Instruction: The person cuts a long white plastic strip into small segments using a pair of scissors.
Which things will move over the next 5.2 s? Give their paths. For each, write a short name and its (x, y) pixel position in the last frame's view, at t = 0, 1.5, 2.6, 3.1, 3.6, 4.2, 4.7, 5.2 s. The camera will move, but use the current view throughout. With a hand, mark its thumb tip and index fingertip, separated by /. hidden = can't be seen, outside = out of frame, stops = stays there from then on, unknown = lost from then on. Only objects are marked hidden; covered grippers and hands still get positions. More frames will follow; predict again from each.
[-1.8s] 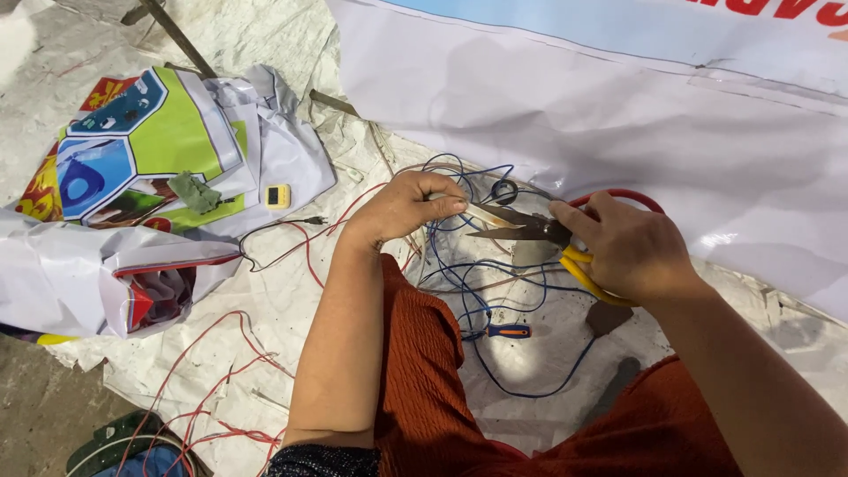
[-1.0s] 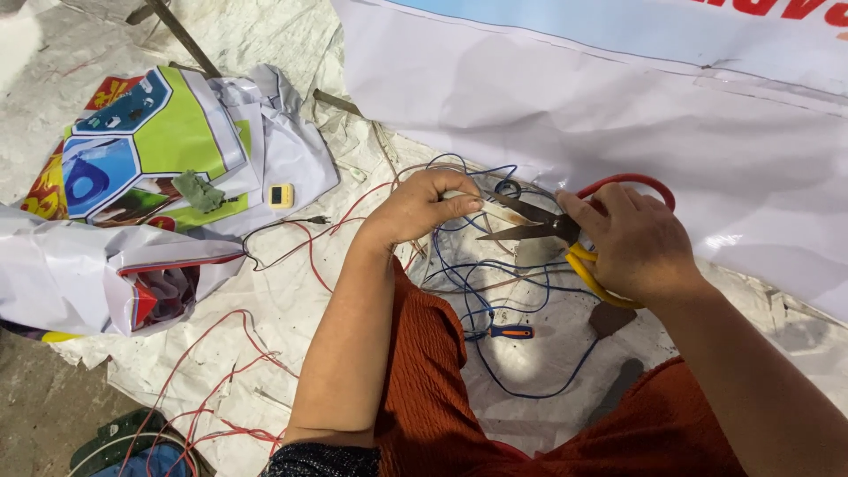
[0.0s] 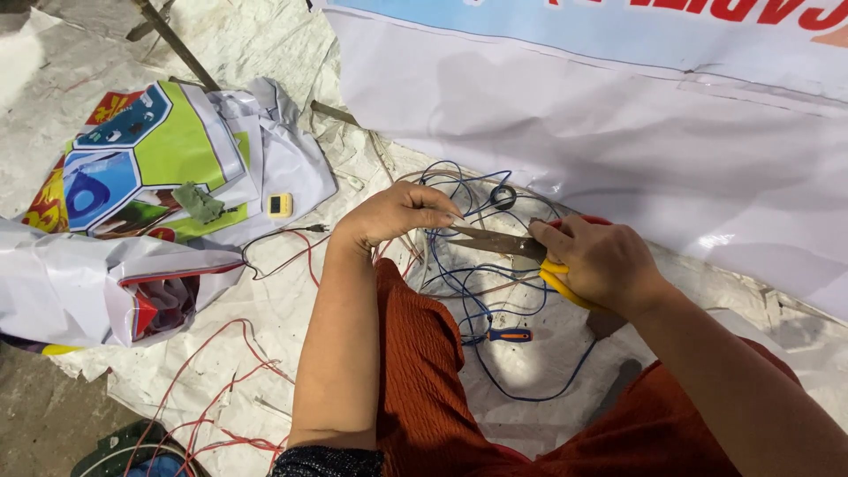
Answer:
scissors with red and yellow handles: (538, 249) (572, 175) (584, 162) (593, 159) (575, 162) (557, 181) (571, 166) (569, 161)
long white plastic strip (cable): (453, 217) (504, 212) (507, 197) (517, 199) (521, 200) (515, 199) (521, 199) (523, 194)
left hand: (447, 224)/(456, 216) (505, 227)/(502, 214) (517, 208)/(522, 188) (524, 207)/(529, 189) (524, 207)/(527, 200) (518, 203)/(518, 202) (519, 199)/(530, 196) (522, 192)/(530, 190)
right hand: (549, 260)/(537, 224) (541, 211)/(539, 163) (545, 192)/(557, 145) (550, 187)/(561, 137) (537, 197)/(543, 146) (532, 204)/(535, 149) (540, 198)/(547, 142) (539, 192)/(546, 137)

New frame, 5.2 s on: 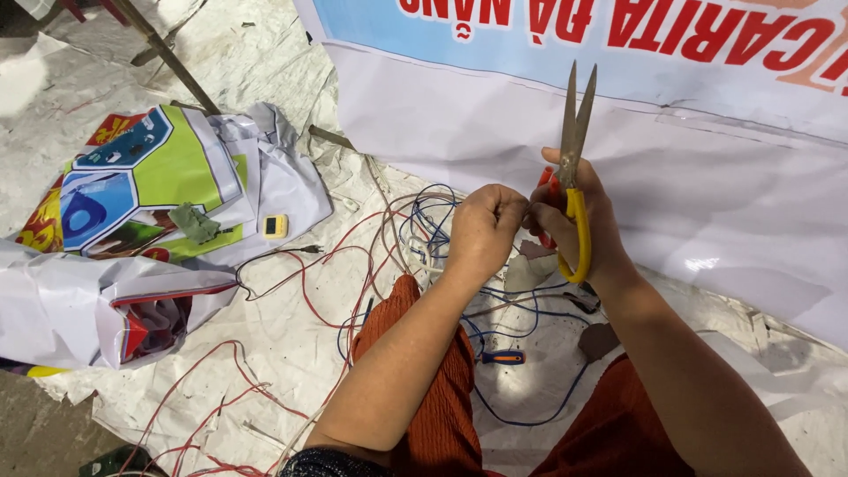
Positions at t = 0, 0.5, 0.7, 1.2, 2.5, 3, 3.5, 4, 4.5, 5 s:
scissors with red and yellow handles: (566, 179) (587, 165) (570, 177) (528, 207) (533, 205) (529, 203) (527, 208) (531, 206) (607, 172) (589, 183)
long white plastic strip (cable): (522, 209) (520, 209) (513, 192) (513, 186) (519, 184) (516, 185) (510, 190) (516, 191) stops
left hand: (521, 207)/(528, 206) (507, 224)/(515, 216) (506, 208)/(511, 197) (515, 199)/(511, 186) (526, 200)/(523, 190) (517, 203)/(517, 188) (510, 209)/(508, 187) (512, 216)/(515, 193) (501, 210)/(511, 212) (511, 207)/(512, 215)
right hand: (537, 208)/(544, 156) (548, 187)/(565, 146) (543, 189)/(554, 156) (479, 226)/(513, 175) (513, 210)/(508, 204) (511, 206)/(510, 212) (505, 220)/(515, 208) (509, 223)/(515, 209) (567, 203)/(591, 148) (555, 204)/(577, 152)

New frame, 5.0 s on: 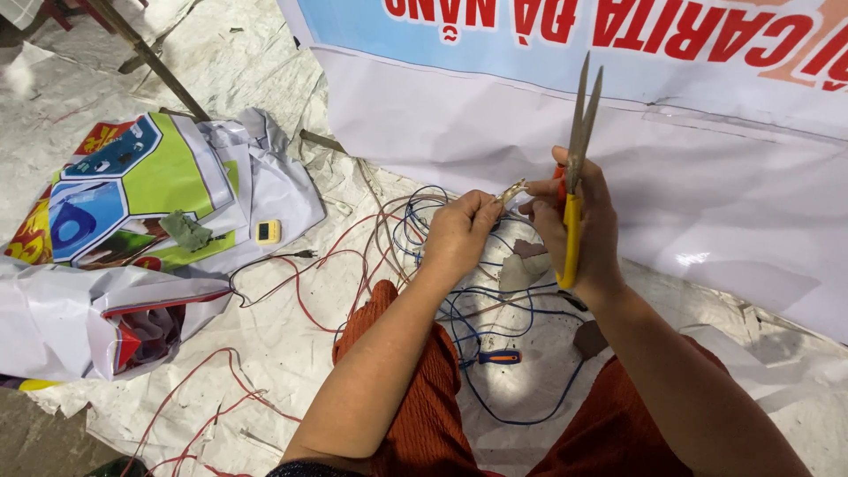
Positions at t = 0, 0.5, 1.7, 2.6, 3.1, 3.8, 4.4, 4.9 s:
scissors with red and yellow handles: (572, 182) (554, 185) (540, 227) (536, 230) (536, 231) (546, 209) (499, 214) (499, 211)
long white plastic strip (cable): (504, 197) (487, 194) (471, 227) (467, 232) (468, 232) (470, 211) (484, 179) (480, 178)
left hand: (498, 208)/(499, 216) (477, 195)/(488, 206) (463, 233)/(468, 233) (460, 235)/(465, 238) (460, 236)/(464, 241) (460, 211)/(468, 220) (484, 188)/(481, 174) (477, 184)/(473, 176)
right hand: (540, 203)/(559, 152) (515, 217)/(548, 144) (544, 227)/(530, 190) (551, 239)/(527, 194) (548, 241)/(527, 198) (546, 239)/(541, 178) (450, 245)/(490, 177) (468, 241)/(488, 197)

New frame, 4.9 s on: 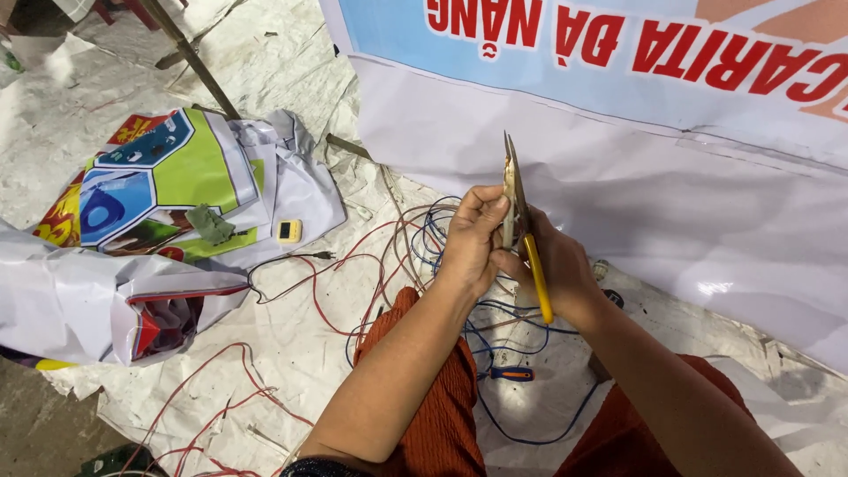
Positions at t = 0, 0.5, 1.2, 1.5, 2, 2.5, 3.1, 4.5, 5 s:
left hand: (505, 198)/(502, 191) (502, 194)/(497, 188) (501, 192)/(496, 186) (502, 192)/(497, 189) (497, 192)/(497, 192) (489, 185)/(487, 186) (504, 191)/(501, 192) stops
right hand: (492, 254)/(514, 213) (489, 253)/(506, 203) (491, 253)/(508, 215) (493, 244)/(505, 218) (491, 258)/(527, 192) (487, 254)/(511, 204) (474, 266)/(507, 192) (495, 250)/(511, 207) (504, 246)/(513, 215)

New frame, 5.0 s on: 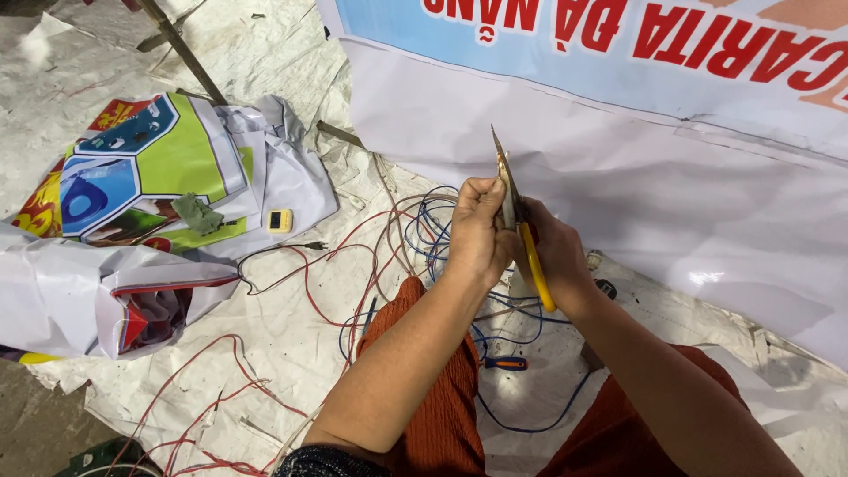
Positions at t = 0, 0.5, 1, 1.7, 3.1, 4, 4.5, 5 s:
scissors with red and yellow handles: (519, 215) (520, 215) (520, 212) (572, 213) (561, 183) (558, 180) (575, 185) (543, 218)
long white plastic strip (cable): (506, 186) (507, 188) (506, 187) (500, 196) (513, 213) (505, 220) (494, 209) (495, 202)
left hand: (497, 179)/(492, 185) (498, 184)/(495, 192) (496, 185)/(494, 192) (487, 200)/(492, 199) (514, 221)/(496, 234) (501, 228)/(500, 242) (479, 219)/(481, 214) (480, 213)/(482, 217)
right hand: (499, 237)/(508, 205) (498, 235)/(504, 208) (502, 227)/(507, 213) (549, 240)/(550, 195) (519, 213)/(531, 179) (523, 212)/(534, 173) (549, 203)/(553, 174) (545, 242)/(543, 181)

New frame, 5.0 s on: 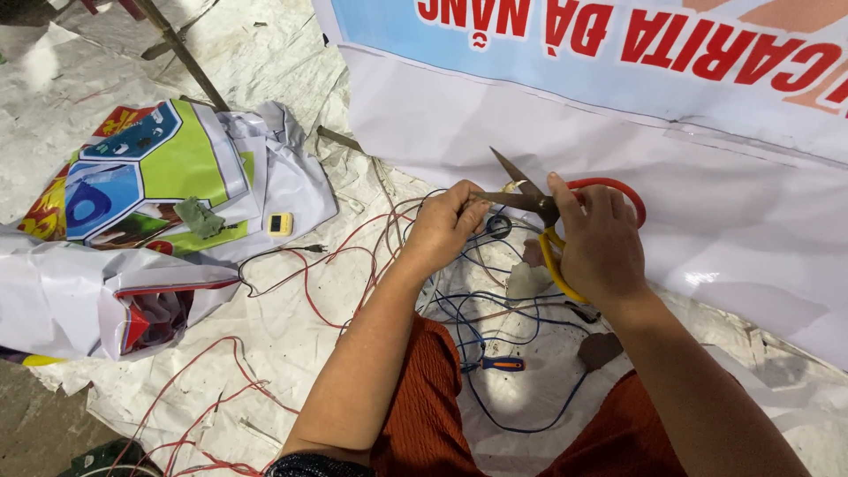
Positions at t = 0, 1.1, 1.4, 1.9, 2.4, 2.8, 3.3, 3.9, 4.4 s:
scissors with red and yellow handles: (549, 211) (556, 211) (568, 213) (586, 202) (570, 205) (565, 210) (561, 211) (577, 208) (542, 231)
left hand: (485, 206)/(487, 210) (486, 211)/(482, 211) (500, 213)/(499, 196) (495, 193)/(513, 202) (502, 199)/(500, 222) (506, 212)/(501, 235) (505, 211)/(505, 225) (496, 205)/(502, 218) (497, 207)/(502, 221)
right hand: (551, 236)/(549, 174) (557, 225)/(560, 191) (542, 240)/(549, 191) (561, 229)/(585, 169) (588, 220)/(574, 170) (577, 224)/(564, 176) (570, 225)/(561, 186) (541, 246)/(559, 187) (528, 239)/(524, 219)

